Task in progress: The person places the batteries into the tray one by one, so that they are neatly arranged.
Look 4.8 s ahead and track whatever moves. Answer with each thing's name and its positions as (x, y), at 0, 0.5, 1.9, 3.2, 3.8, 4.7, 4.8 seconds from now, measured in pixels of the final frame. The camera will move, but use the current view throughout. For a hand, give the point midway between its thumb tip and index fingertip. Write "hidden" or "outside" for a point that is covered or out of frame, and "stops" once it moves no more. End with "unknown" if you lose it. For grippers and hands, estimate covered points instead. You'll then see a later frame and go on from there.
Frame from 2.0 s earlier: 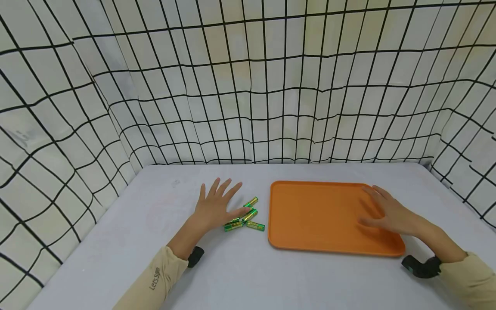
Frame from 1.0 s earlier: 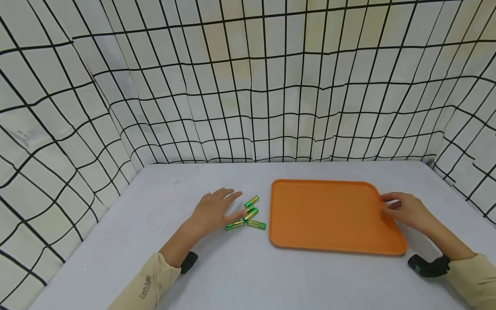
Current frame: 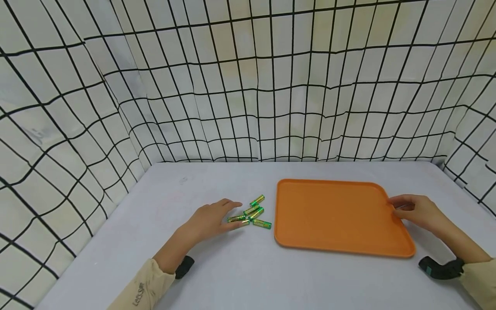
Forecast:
green and gold battery: (236, 218) (236, 218) (236, 219) (250, 205) (261, 201) (288, 195) (291, 195)
left hand: (232, 214) (227, 218) (225, 219) (237, 207) (249, 203) (277, 197) (279, 198)

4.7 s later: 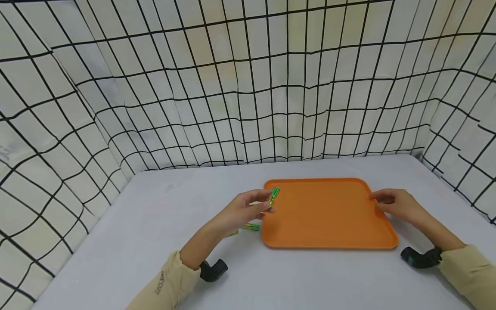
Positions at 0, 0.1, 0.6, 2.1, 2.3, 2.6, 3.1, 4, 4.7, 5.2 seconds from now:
green and gold battery: (273, 196) (275, 196) (294, 189) (332, 185) (335, 187) (340, 191) (347, 198) (358, 200) (362, 200) (365, 200)
left hand: (262, 199) (264, 200) (283, 193) (321, 189) (326, 188) (330, 192) (336, 198) (347, 200) (352, 202) (357, 203)

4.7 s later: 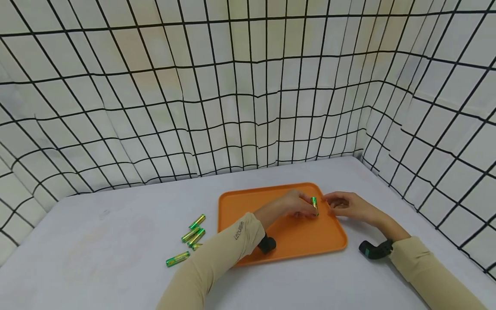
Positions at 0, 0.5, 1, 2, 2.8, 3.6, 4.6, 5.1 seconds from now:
green and gold battery: (315, 205) (318, 204) (326, 208) stops
left hand: (306, 207) (311, 209) (313, 206) (313, 212) (310, 218) (300, 213) (262, 213) (241, 218)

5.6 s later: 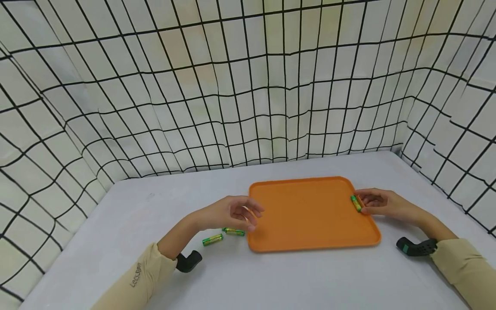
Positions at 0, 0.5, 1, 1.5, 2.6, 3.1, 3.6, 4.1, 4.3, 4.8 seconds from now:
green and gold battery: (212, 239) (212, 239) (212, 239) (212, 236) (214, 243) (214, 242) (213, 242) (219, 230) (220, 224) (228, 224)
left hand: (249, 220) (221, 224) (208, 230) (205, 236) (206, 243) (206, 244) (206, 244) (211, 232) (213, 225) (221, 225)

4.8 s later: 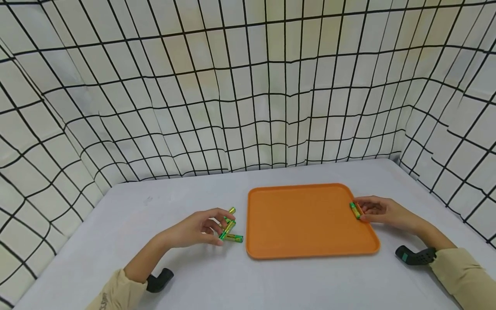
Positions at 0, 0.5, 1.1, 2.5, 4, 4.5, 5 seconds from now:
green and gold battery: (227, 230) (238, 225) (259, 212) (304, 210) (337, 206) (343, 205) (345, 205)
left hand: (220, 231) (231, 226) (251, 215) (295, 212) (327, 206) (334, 206) (336, 205)

